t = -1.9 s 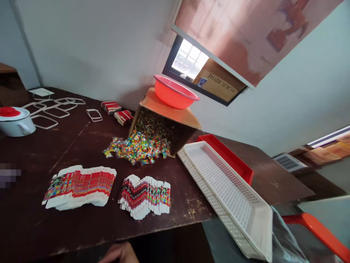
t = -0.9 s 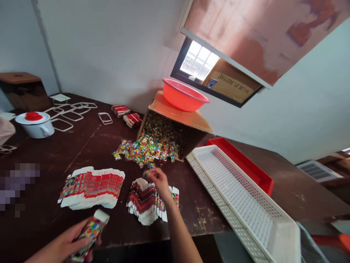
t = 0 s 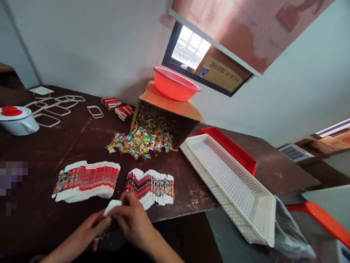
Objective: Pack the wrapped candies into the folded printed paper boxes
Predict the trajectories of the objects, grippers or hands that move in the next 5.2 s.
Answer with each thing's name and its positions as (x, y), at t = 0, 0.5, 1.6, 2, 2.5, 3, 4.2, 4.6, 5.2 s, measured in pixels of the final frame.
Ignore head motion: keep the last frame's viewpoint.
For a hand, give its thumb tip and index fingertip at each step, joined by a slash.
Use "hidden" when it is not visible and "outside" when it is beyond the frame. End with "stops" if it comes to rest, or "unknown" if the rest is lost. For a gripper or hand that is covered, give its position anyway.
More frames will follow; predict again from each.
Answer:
colorful printed paper box: (108, 218) (109, 220) (145, 227) (135, 234) (135, 236) (124, 235) (121, 233) (121, 231) (117, 236)
left hand: (109, 216)/(113, 216) (112, 212)/(116, 208) (145, 233)/(150, 219) (133, 230)/(139, 221) (133, 239)/(141, 231) (125, 215)/(134, 229) (124, 214)/(132, 221) (122, 217)/(130, 216) (121, 226)/(130, 220)
right hand: (117, 216)/(111, 219) (113, 216)/(107, 211) (152, 219)/(148, 213) (143, 222)/(139, 217) (144, 215)/(138, 223) (137, 219)/(131, 219) (132, 220)/(129, 210) (130, 217)/(124, 214) (131, 228)/(125, 216)

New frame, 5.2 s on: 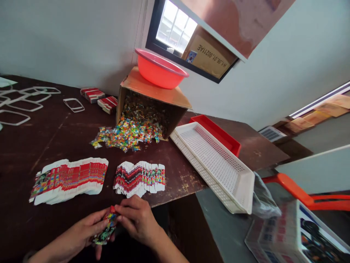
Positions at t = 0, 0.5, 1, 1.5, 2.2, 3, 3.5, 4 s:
colorful printed paper box: (106, 227) (188, 236) hidden hidden hidden hidden hidden hidden
colorful printed paper box: hidden hidden hidden hidden (162, 174) (166, 175) (114, 205) (111, 227)
left hand: (110, 218)/(120, 210) (131, 221)/(137, 211) (129, 222)/(131, 212) (116, 202)/(127, 200) unknown
right hand: (119, 218)/(113, 208) (175, 215)/(175, 218) (127, 211)/(132, 217) (128, 205)/(131, 212) (161, 179)/(167, 173) (165, 180)/(171, 177) (126, 206)/(125, 193) (114, 233)/(117, 229)

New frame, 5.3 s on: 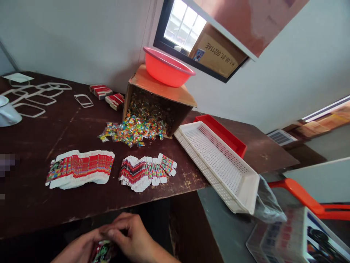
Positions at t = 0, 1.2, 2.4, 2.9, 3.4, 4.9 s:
colorful printed paper box: (103, 251) (89, 200) (99, 201) (101, 201) (100, 203) hidden
colorful printed paper box: (170, 164) (170, 164) (170, 164) (170, 164) (170, 164) (181, 159)
left hand: (107, 232)/(118, 223) (87, 203)/(92, 195) (100, 184)/(109, 188) (106, 189)/(112, 197) (103, 197)/(112, 192) unknown
right hand: (108, 232)/(103, 229) (132, 144)/(129, 143) (113, 190)/(107, 186) (115, 184)/(111, 182) (108, 188)/(103, 188) (171, 164)/(170, 163)

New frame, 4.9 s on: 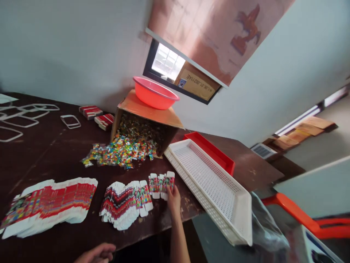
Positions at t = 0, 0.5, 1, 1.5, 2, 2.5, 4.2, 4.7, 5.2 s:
colorful printed paper box: (171, 183) (157, 196) (134, 220) outside outside outside outside outside (63, 234)
wrapped candy: hidden hidden hidden hidden hidden hidden hidden (129, 168) (88, 209)

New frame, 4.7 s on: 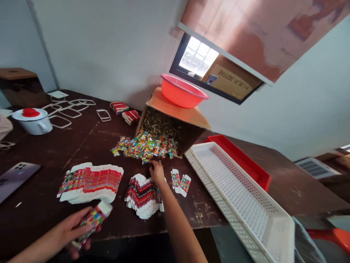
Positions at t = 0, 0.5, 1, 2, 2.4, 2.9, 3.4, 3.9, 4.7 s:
colorful printed paper box: (98, 239) (102, 210) (101, 226) (100, 241) (108, 231) (101, 238) outside hidden hidden
colorful printed paper box: (185, 185) (185, 185) (185, 185) (185, 185) (185, 185) (185, 185) (185, 185) (186, 182) (112, 256)
wrapped candy: (150, 163) (118, 194) (105, 218) hidden hidden hidden hidden hidden hidden
right hand: (151, 166)/(149, 162) (127, 187)/(124, 185) (116, 208)/(110, 205) (117, 225)/(111, 224) (109, 229)/(106, 224) (109, 226)/(105, 219) (172, 238)/(167, 238) (186, 188)/(184, 187) outside/(114, 255)

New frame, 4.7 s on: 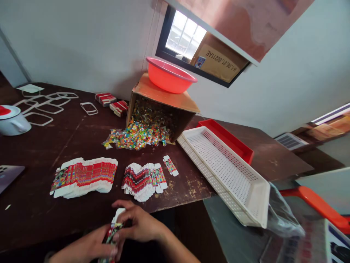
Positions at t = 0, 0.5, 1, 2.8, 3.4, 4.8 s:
colorful printed paper box: (112, 235) (113, 230) (107, 260) (72, 222) (104, 215) (103, 216)
wrapped candy: hidden hidden hidden (142, 147) (117, 206) hidden
left hand: (119, 246)/(120, 244) (118, 221)/(114, 203) (110, 239)/(112, 236) (73, 229)/(81, 215) (104, 223)/(108, 206) (105, 219)/(111, 208)
right hand: (112, 242)/(115, 235) (131, 213)/(133, 215) (108, 255)/(112, 247) (139, 152)/(137, 151) (125, 202)/(126, 204) (108, 208)/(105, 204)

